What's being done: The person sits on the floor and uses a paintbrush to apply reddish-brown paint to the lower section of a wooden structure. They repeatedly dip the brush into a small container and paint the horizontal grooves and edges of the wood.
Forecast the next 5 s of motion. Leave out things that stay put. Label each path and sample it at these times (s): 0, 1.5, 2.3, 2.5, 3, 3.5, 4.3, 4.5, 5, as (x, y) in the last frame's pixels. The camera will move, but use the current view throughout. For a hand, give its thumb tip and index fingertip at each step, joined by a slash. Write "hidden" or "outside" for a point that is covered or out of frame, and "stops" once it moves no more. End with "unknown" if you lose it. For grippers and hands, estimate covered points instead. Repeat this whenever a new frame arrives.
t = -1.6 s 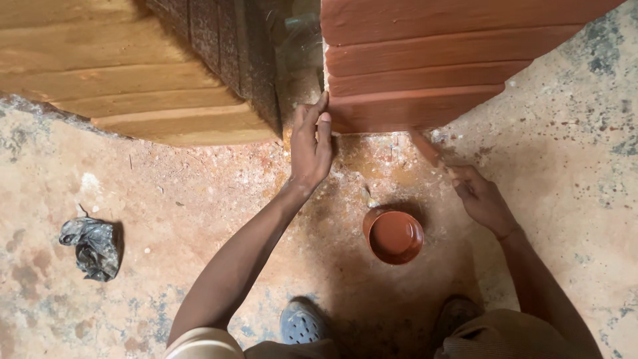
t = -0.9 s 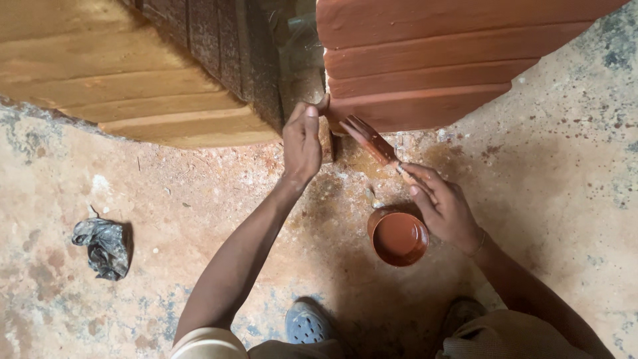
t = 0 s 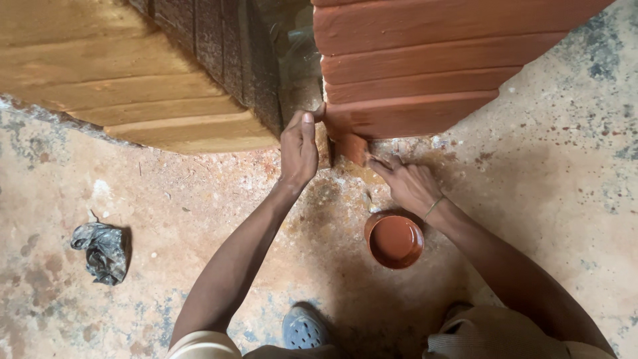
paintbrush with wooden handle: (362, 155) (355, 163) (370, 158) (380, 153) (433, 143) (467, 135) (500, 135) (491, 137) (434, 142)
left hand: (306, 113)/(323, 110) (306, 116)/(317, 103) (305, 115)/(317, 109) (300, 114)/(318, 110) (307, 111)/(319, 115) (304, 111)/(318, 112) (297, 108)/(317, 109) stops
right hand: (400, 177)/(371, 160) (382, 185)/(376, 173) (389, 201)/(388, 180) (395, 190)/(393, 169) (426, 183)/(427, 170) (464, 181)/(468, 159) (485, 184)/(496, 166) (456, 182)/(470, 163) (444, 178)/(442, 163)

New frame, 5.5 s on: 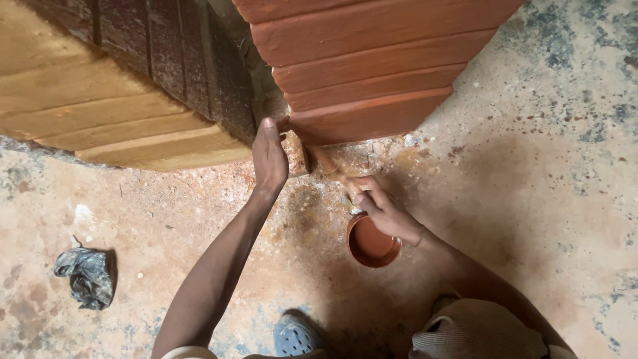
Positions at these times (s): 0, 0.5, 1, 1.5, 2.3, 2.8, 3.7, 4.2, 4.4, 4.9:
paintbrush with wooden handle: (334, 170) (481, 158) (340, 170) (336, 169) (298, 155) (347, 120) (403, 132) (309, 130) (248, 152) (379, 115)
left hand: (265, 120)/(286, 120) (281, 126)/(290, 127) (376, 185)/(388, 196) (339, 202)/(332, 187) (307, 195)/(291, 162) (337, 171)/(334, 139) (397, 190)/(396, 142) (311, 186)/(303, 148) (278, 202)/(249, 171) (396, 185)/(373, 125)
right hand: (359, 197)/(352, 185) (475, 186)/(474, 178) (398, 203)/(385, 190) (421, 141)/(423, 100) stops

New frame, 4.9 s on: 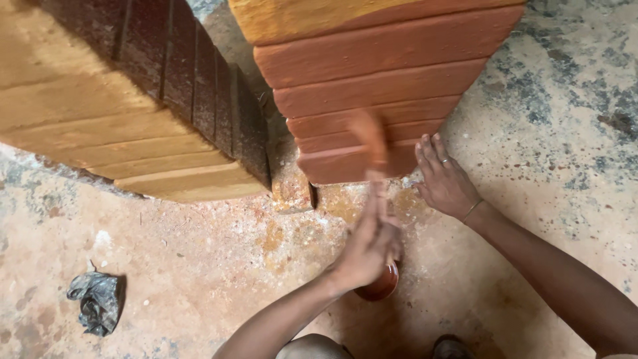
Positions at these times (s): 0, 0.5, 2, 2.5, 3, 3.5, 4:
paintbrush with wooden handle: (376, 160) (349, 150) (342, 185) (276, 202) (380, 199) (298, 199) (297, 200)
left hand: (392, 223)/(371, 168) (340, 205)/(343, 170) (354, 231)/(347, 203) (290, 229)/(278, 208) (369, 250)/(367, 213) (317, 225)/(300, 205) (308, 231)/(296, 208)

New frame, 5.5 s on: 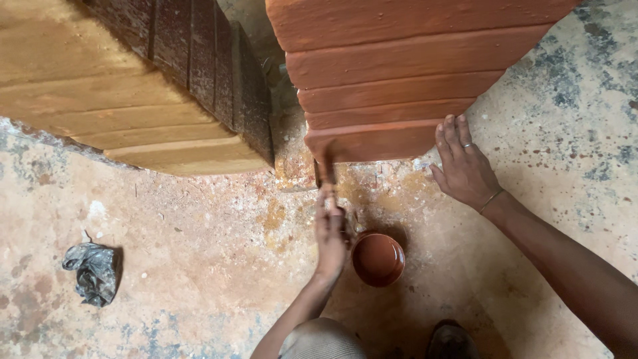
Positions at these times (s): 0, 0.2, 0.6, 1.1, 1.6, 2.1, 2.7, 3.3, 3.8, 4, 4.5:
paintbrush with wooden handle: (328, 177) (282, 187) (358, 173) (322, 177) (312, 176) (377, 171) (386, 164) (297, 180) (383, 173) (399, 181) (321, 176)
left hand: (337, 210)/(325, 190) (306, 212)/(287, 197) (364, 212)/(356, 189) (331, 212)/(321, 190) (324, 223)/(311, 193) (398, 215)/(382, 190) (386, 198)/(380, 177) (324, 203)/(305, 189) (392, 201)/(387, 190) (394, 209)/(391, 191) (346, 196)/(328, 181)
right hand: (431, 166)/(442, 127) (431, 166)/(441, 126) (431, 167)/(441, 127) (431, 167)/(440, 125) (432, 159)/(439, 132) (433, 160)/(443, 133) (439, 159)/(430, 137) (430, 162)/(430, 135) (431, 164)/(436, 129) (430, 163)/(438, 129) (429, 162)/(432, 126)

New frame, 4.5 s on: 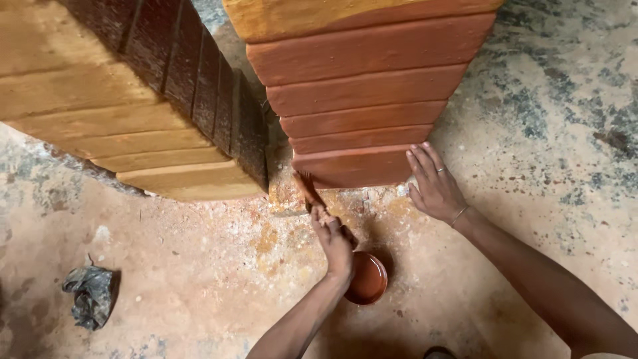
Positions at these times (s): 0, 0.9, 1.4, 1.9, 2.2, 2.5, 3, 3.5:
paintbrush with wooden handle: (313, 197) (314, 188) (388, 189) (420, 182) (326, 190) (387, 173) (402, 177) (378, 179)
left hand: (336, 216)/(320, 203) (343, 216)/(326, 200) (399, 230)/(391, 201) (307, 175)/(296, 154) (294, 170)/(292, 150) (295, 174)/(296, 149) (298, 180)/(294, 147) (294, 180)/(296, 149)
right hand: (412, 185)/(412, 152) (410, 186)/(411, 152) (384, 209)/(383, 215) (406, 213)/(411, 192) (334, 225)/(332, 205) (396, 203)/(398, 182) (389, 203)/(395, 188) (383, 211)/(385, 186)

